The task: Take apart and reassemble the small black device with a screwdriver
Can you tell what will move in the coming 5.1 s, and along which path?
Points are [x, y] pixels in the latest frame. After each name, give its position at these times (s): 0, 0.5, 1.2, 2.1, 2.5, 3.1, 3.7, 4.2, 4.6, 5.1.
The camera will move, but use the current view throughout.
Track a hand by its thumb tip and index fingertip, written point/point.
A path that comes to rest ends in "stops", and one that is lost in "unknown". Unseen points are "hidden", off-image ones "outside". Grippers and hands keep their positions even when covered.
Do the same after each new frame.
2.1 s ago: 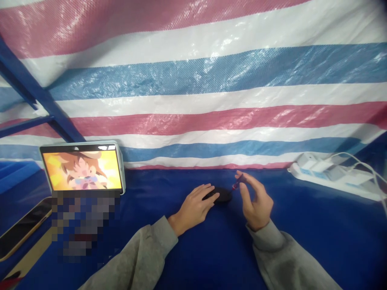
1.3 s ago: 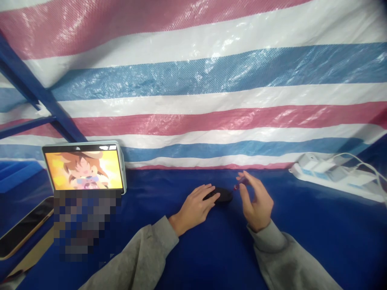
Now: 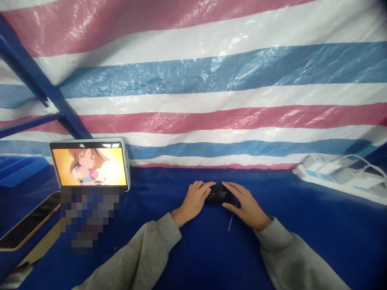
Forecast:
left hand: [209, 188]/[216, 184] [212, 195]/[215, 192] [211, 194]/[213, 197] [209, 193]/[212, 194] [210, 193]/[211, 197] [211, 194]/[215, 192] [212, 194]/[216, 193] [217, 200]/[218, 191] [212, 193]/[214, 183] [217, 201]/[220, 188]
right hand: [223, 202]/[223, 184] [222, 202]/[223, 189] [222, 202]/[223, 189] [222, 201]/[223, 189] [222, 201]/[223, 189] [223, 201]/[224, 189] [224, 202]/[225, 190] [224, 201]/[224, 186] [227, 195]/[226, 187] [238, 193]/[240, 192]

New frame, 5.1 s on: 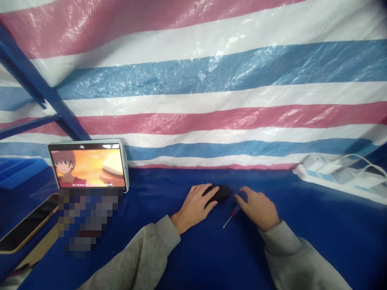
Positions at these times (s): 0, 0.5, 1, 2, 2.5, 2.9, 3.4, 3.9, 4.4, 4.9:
black computer mouse: [218, 193] [219, 196] [220, 198] [220, 198] [221, 197] [225, 199] stops
small screwdriver with red and clear handle: [235, 212] [247, 193] [235, 188] [239, 186] [240, 185] [243, 184] [245, 185] [243, 186] [245, 186] [246, 187]
left hand: [216, 202]/[219, 189] [215, 203]/[221, 192] [217, 205]/[223, 194] [217, 206]/[223, 195] [218, 206]/[224, 195] [218, 208]/[226, 197] [219, 208]/[226, 200] stops
right hand: [237, 194]/[240, 193] [253, 184]/[262, 173] [237, 183]/[234, 174] [236, 184]/[243, 179] [238, 185]/[244, 179] [243, 186]/[248, 174] [245, 186]/[254, 171] [246, 185]/[251, 171] [246, 184]/[254, 171] [252, 182]/[262, 167]

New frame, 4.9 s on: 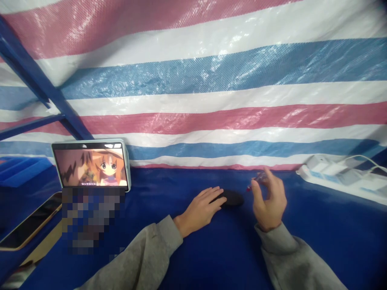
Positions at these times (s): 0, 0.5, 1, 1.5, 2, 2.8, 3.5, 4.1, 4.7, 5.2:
right hand: [254, 183]/[265, 167] [254, 184]/[261, 169] [251, 185]/[258, 168] [246, 187]/[251, 173] [250, 185]/[259, 168] [251, 185]/[258, 168] [250, 184]/[256, 169] [250, 185]/[256, 169] [251, 186]/[255, 170] [251, 184]/[253, 170]

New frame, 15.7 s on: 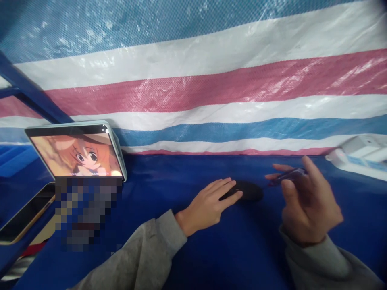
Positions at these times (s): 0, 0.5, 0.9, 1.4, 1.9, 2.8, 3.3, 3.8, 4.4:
right hand: [279, 182]/[307, 159] [286, 180]/[313, 161] [278, 181]/[296, 162] [279, 179]/[295, 159] [274, 181]/[290, 162] [277, 180]/[289, 158] [273, 178]/[289, 160] [283, 180]/[306, 163] [282, 180]/[292, 163]

